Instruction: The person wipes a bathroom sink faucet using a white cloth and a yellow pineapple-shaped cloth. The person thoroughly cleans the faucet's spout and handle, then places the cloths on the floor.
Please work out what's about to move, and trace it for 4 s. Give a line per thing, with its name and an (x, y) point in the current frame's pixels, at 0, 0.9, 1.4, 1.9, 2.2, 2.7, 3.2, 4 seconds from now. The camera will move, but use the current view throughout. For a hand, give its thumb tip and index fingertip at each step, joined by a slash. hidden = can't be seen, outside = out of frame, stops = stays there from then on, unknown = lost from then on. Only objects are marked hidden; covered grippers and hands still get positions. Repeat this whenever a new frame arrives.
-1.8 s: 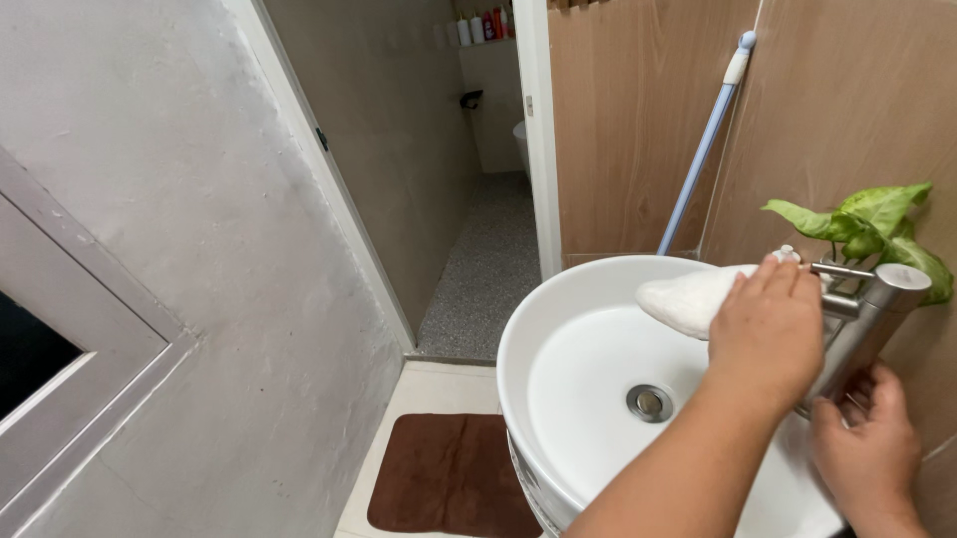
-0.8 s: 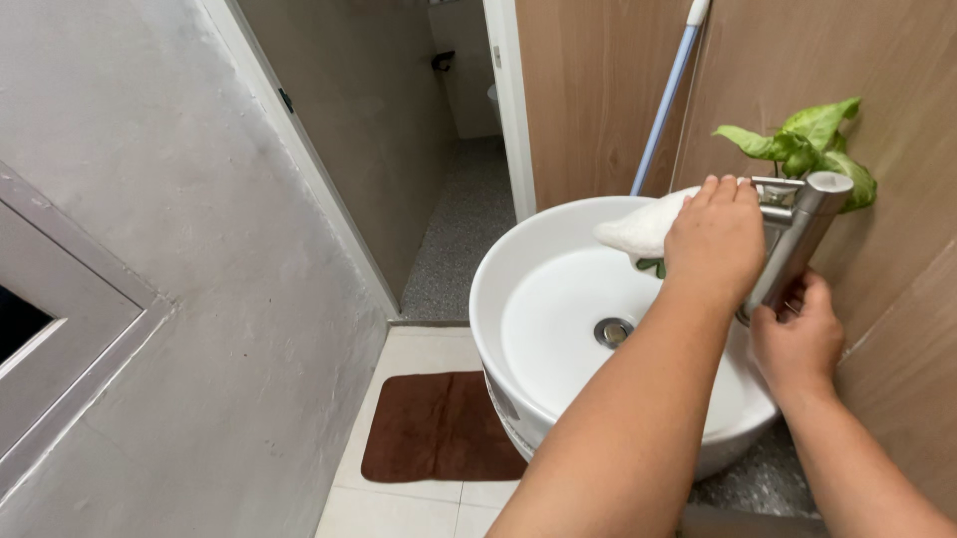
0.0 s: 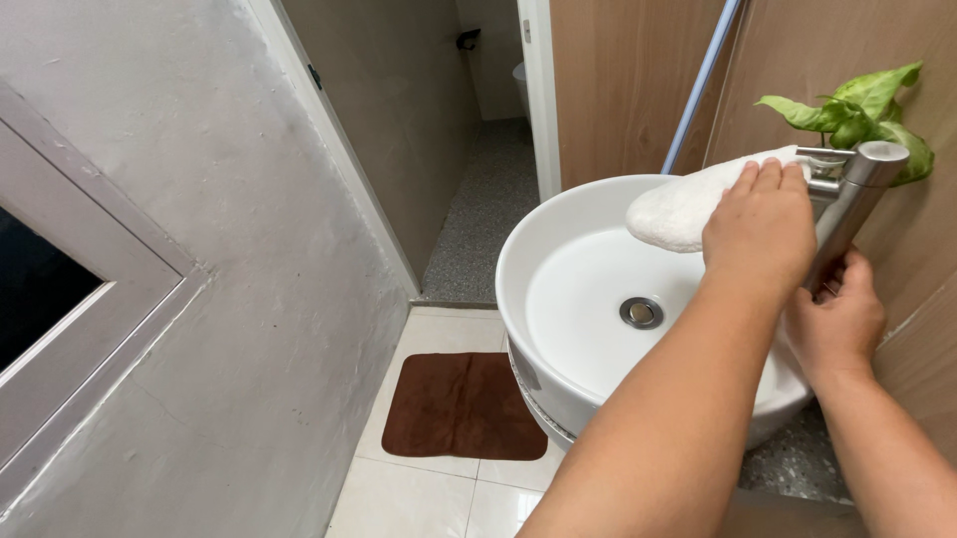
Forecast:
pineapple-shaped cloth with white back: (700, 203) (686, 210) (716, 197) (736, 199) (694, 211) (721, 196) (700, 201) (781, 192)
left hand: (793, 201)/(791, 167) (778, 187)/(772, 147) (823, 190)/(826, 159) (844, 216)/(848, 167) (787, 194)/(789, 150) (824, 205)/(830, 159) (794, 162)/(794, 157) (899, 191)/(909, 161)
right hand: (791, 273)/(831, 247) (796, 278)/(834, 255) (812, 279)/(846, 250) (810, 281)/(847, 251) (810, 291)/(846, 253) (813, 289)/(848, 254) (817, 288)/(852, 251) (798, 288)/(832, 260)

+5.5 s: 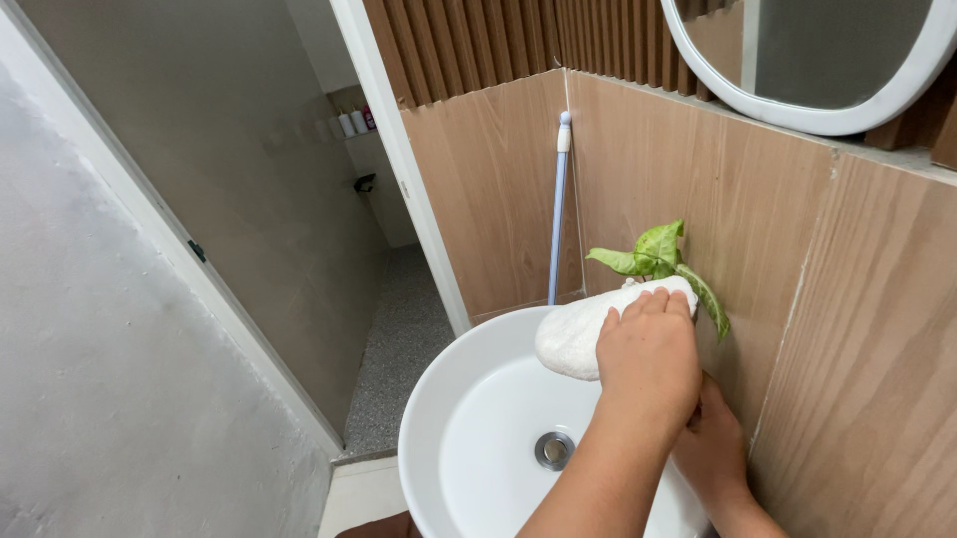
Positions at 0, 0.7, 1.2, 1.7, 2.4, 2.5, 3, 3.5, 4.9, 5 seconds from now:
pineapple-shaped cloth with white back: (595, 326) (560, 348) (552, 350) (569, 339) (560, 341) (559, 340) (550, 354) (554, 347) (559, 454) (545, 473)
left hand: (674, 340)/(671, 297) (622, 319)/(618, 299) (615, 344)/(607, 314) (640, 353)/(637, 311) (631, 351)/(628, 310) (630, 350)/(627, 311) (614, 347)/(611, 312) (616, 358)/(616, 317) (470, 392)/(500, 383) (457, 404)/(490, 396)
right hand: (661, 408)/(680, 370) (670, 413)/(687, 371) (666, 410)/(687, 369) (667, 407)/(689, 369) (666, 411)/(689, 369) (664, 411)/(690, 369) (665, 418)/(695, 371) (659, 417)/(689, 370) (642, 468)/(625, 453) (628, 488)/(612, 459)

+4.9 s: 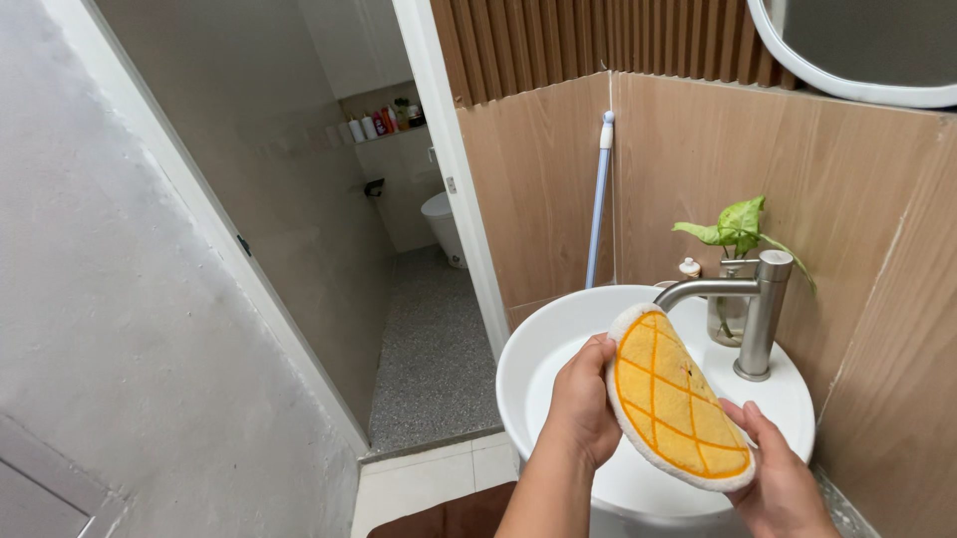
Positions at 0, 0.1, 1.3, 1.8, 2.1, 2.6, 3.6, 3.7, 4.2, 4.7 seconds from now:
pineapple-shaped cloth with white back: (676, 400) (670, 419) outside outside outside outside outside outside outside outside
left hand: (606, 342)/(630, 334) (599, 351)/(627, 343) outside outside outside outside outside outside outside outside
right hand: (747, 411)/(717, 405) (748, 423)/(715, 406) outside outside outside outside outside outside outside outside

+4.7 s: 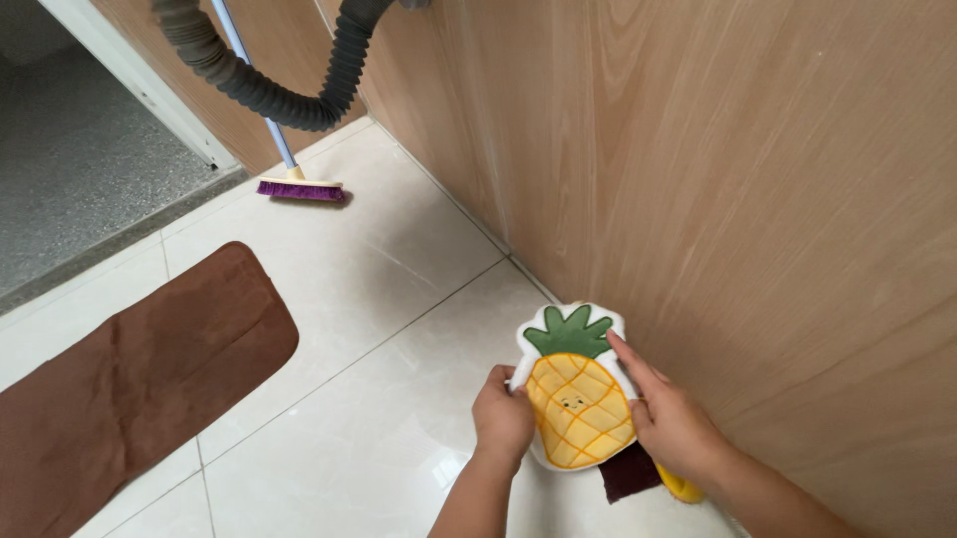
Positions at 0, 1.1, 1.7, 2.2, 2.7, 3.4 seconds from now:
pineapple-shaped cloth with white back: (576, 389) (531, 409) (535, 413) (513, 409) stops
white spray bottle: (725, 526) (725, 526) (714, 527) (609, 433) (536, 394) (527, 391)
left hand: (516, 384)/(519, 376) (522, 447)/(483, 392) (524, 440)/(497, 378) (606, 415)/(595, 346) (591, 384)/(559, 347) (583, 384)/(553, 347)
right hand: (633, 401)/(608, 331) (704, 483)/(706, 428) (709, 492)/(701, 415) (620, 392)/(654, 303) (621, 426)/(620, 394) (653, 463)/(646, 452)

